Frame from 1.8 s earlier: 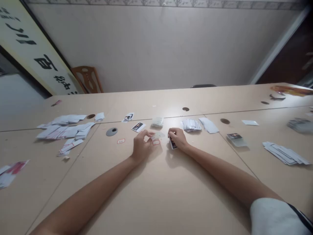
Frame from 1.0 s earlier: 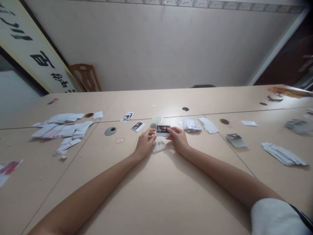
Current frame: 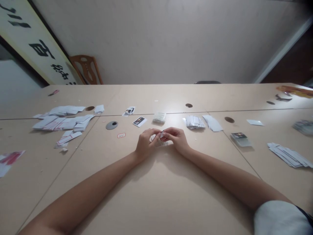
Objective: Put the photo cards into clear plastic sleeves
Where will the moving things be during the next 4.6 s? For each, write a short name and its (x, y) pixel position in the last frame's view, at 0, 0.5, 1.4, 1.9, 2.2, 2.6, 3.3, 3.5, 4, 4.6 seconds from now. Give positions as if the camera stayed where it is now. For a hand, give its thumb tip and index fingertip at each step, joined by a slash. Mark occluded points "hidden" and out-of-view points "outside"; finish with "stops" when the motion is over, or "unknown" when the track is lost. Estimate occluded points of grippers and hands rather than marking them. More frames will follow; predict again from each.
black photo sticker card: (161, 134) (161, 135) (160, 134) (158, 131) (157, 132) (156, 132) (158, 131) (159, 130) (157, 133) (151, 126)
left hand: (160, 134)/(162, 134) (160, 135)/(161, 135) (160, 134)/(160, 136) (156, 132)/(156, 133) (160, 134)/(159, 134) (158, 133)/(158, 134) (151, 127)/(152, 129) (155, 130)/(156, 131) (154, 130)/(155, 131) (145, 123)/(145, 125)
right hand: (163, 134)/(163, 134) (163, 134)/(164, 135) (162, 136)/(161, 137) (162, 135)/(163, 136) (161, 136)/(162, 137) (161, 136)/(162, 138) (165, 135)/(168, 138) (167, 129)/(169, 133) (163, 135)/(165, 132) (169, 136)/(166, 135)

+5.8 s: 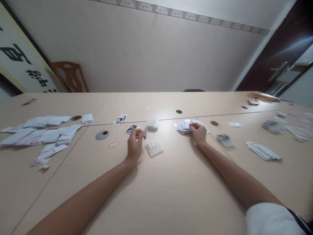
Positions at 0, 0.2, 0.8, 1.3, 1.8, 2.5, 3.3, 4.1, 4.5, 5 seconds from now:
black photo sticker card: (145, 132) (146, 133) (153, 137) (164, 127) (161, 127) (156, 126) stops
clear plastic sleeve case: (154, 148) (154, 148) (154, 148) (155, 145) (155, 144) (154, 137) (154, 138) (153, 140) (151, 139) (151, 139)
left hand: (142, 131)/(143, 133) (144, 132)/(144, 134) (151, 139)/(152, 138) (161, 149)/(157, 137) (159, 151)/(154, 137) (157, 143)/(155, 131) (152, 140)/(156, 134) (151, 141)/(153, 137) (150, 136)/(151, 135) (148, 136)/(148, 134)
right hand: (191, 127)/(189, 126) (190, 127)/(188, 127) (152, 133)/(151, 139) (164, 125)/(164, 126) (164, 126)/(162, 125) (160, 128)/(162, 125) (159, 131)/(165, 124) (156, 135)/(168, 122) stops

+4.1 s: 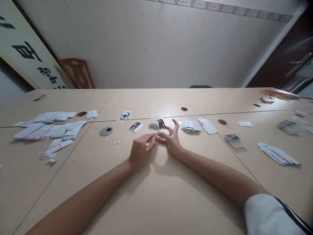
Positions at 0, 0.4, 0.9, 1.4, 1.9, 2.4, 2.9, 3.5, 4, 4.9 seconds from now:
black photo sticker card: (161, 123) (162, 123) (161, 123) (161, 124) (161, 123) (162, 122) (160, 122) (162, 121) (166, 126) (158, 137)
left hand: (154, 139)/(157, 134) (153, 134)/(155, 133) (151, 133)/(152, 131) (160, 142)/(159, 134) (151, 133)/(145, 126) (152, 134)/(150, 130) (157, 137)/(151, 131) (155, 135)/(151, 128) (157, 136)/(151, 131) (156, 135)/(156, 135)
right hand: (160, 133)/(172, 120) (161, 132)/(172, 120) (160, 134)/(172, 121) (160, 132)/(172, 122) (160, 133)/(173, 118) (160, 133)/(174, 117) (158, 136)/(170, 117) (161, 132)/(170, 117) (167, 122)/(168, 124) (159, 135)/(160, 136)

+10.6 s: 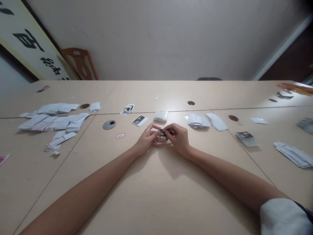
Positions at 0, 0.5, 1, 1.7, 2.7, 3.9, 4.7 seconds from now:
black photo sticker card: (163, 133) (163, 133) (163, 132) (163, 132) (163, 130) (163, 129) (161, 125)
clear plastic sleeve case: (162, 136) (162, 136) (162, 136) (162, 135) (163, 134) (163, 133) (162, 129)
left hand: (162, 131)/(159, 130) (163, 131)/(160, 130) (163, 129)/(160, 130) (162, 128)/(159, 130) (161, 127)/(157, 129) (161, 127)/(157, 129) (160, 130)/(155, 125)
right hand: (165, 130)/(165, 132) (165, 130)/(165, 132) (165, 130)/(165, 132) (166, 129)/(165, 129) (168, 127)/(170, 132) (168, 127)/(175, 134) (169, 126)/(169, 126)

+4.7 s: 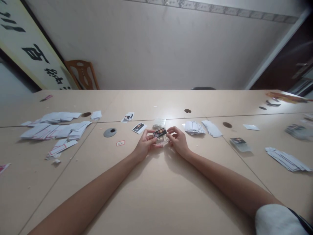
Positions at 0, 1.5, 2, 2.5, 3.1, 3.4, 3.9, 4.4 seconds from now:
black photo sticker card: (160, 133) hidden (239, 139) stops
clear plastic sleeve case: (161, 136) hidden (241, 142) stops
clear plastic sleeve case: (159, 123) (159, 123) (159, 123) (158, 122) (158, 123) (158, 124) (156, 126) (159, 134)
left hand: (159, 137)/(154, 133) (137, 130)/(134, 129) (137, 131)/(135, 130) (138, 127)/(136, 123) (139, 128)/(137, 121) (139, 128)/(137, 121) (138, 128)/(136, 120) (138, 127)/(135, 119)

